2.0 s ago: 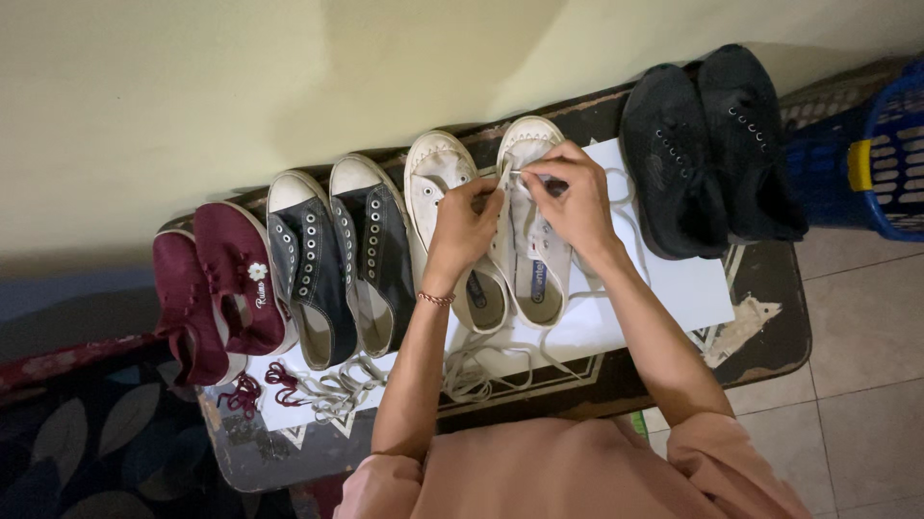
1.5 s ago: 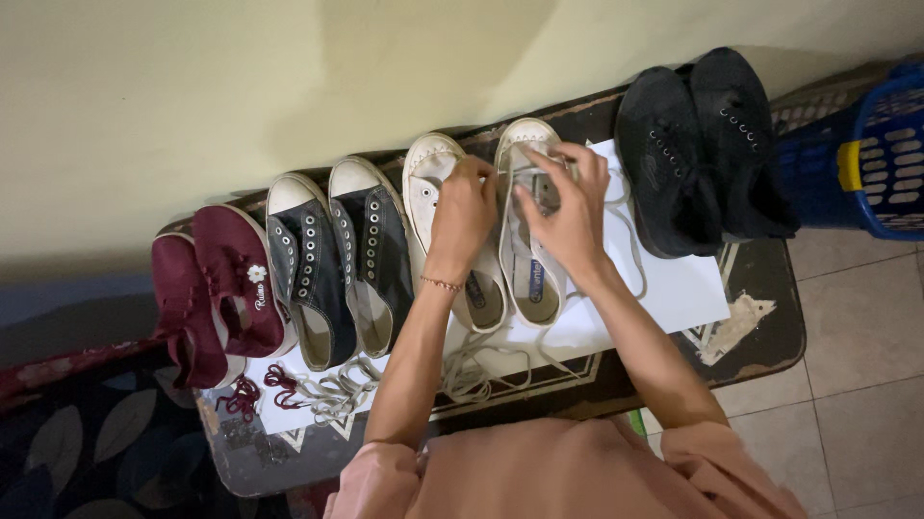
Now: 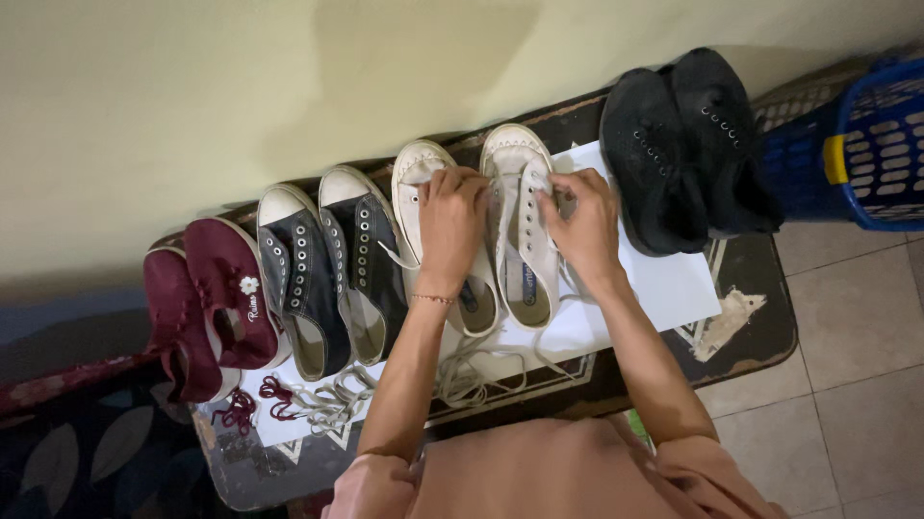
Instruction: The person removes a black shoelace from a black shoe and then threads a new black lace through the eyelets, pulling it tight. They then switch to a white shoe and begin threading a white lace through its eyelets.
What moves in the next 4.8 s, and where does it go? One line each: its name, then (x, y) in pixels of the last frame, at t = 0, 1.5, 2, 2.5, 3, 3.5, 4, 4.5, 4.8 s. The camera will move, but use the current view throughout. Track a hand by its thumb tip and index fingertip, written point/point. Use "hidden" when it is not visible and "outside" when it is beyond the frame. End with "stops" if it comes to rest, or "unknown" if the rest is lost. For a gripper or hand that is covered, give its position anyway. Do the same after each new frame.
white canvas sneaker: (520, 226) (538, 219) (540, 223) (533, 219) stops
white shoelace: (508, 177) (526, 170) (525, 177) (534, 175) (534, 176) (536, 164) (530, 165) stops
left hand: (488, 190)/(485, 180) (402, 188)/(425, 191) (299, 209)/(320, 222) (290, 371)/(324, 369) (468, 220)/(441, 183) (506, 172)/(496, 173) (477, 169)/(469, 174) (471, 169)/(463, 173) (465, 164)/(459, 173)
right hand: (541, 196)/(551, 181) (565, 245)/(576, 209) (566, 246)/(586, 221) (828, 312)/(821, 295) (754, 255)/(755, 231) (567, 177)/(575, 174) (566, 167)/(573, 165) (573, 169)/(578, 165) (576, 171)/(581, 165)

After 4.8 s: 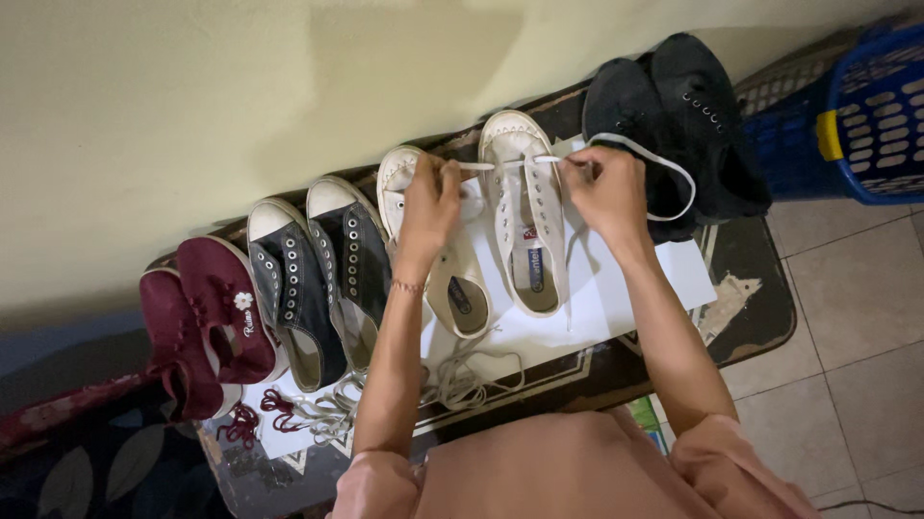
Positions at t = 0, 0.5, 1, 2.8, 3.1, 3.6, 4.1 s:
white shoelace: (515, 163) (519, 165) (516, 173) (515, 202) (517, 164) (512, 152) (512, 151)
left hand: (453, 165)/(448, 175) (341, 303)/(307, 301) (192, 433)/(183, 411) (498, 65)/(492, 75) (489, 144)/(491, 129) (490, 155)/(479, 152) (458, 154)/(446, 164)
right hand: (564, 163)/(569, 157) (893, 253)/(893, 225) (849, 342)/(836, 331) (685, 22)/(659, 27) (545, 113)/(539, 102) (541, 174)/(537, 161) (540, 178)/(539, 166)

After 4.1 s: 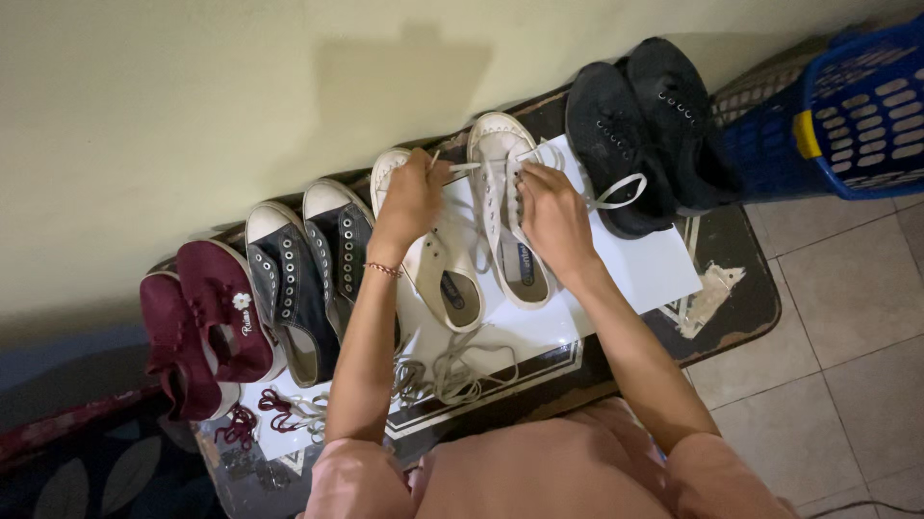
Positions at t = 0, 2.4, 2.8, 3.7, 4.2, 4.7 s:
white shoelace: (495, 161) (455, 315) (495, 158) (504, 144) (504, 154) (496, 153)
left hand: (443, 166)/(431, 177) outside (471, 138)/(459, 121) (471, 150)/(460, 137) (502, 201)/(490, 172) (483, 178)/(480, 162)
right hand: (524, 188)/(523, 176) outside (535, 177)/(537, 168) (535, 183)/(538, 175) (519, 170)/(518, 160) (505, 172)/(502, 151)

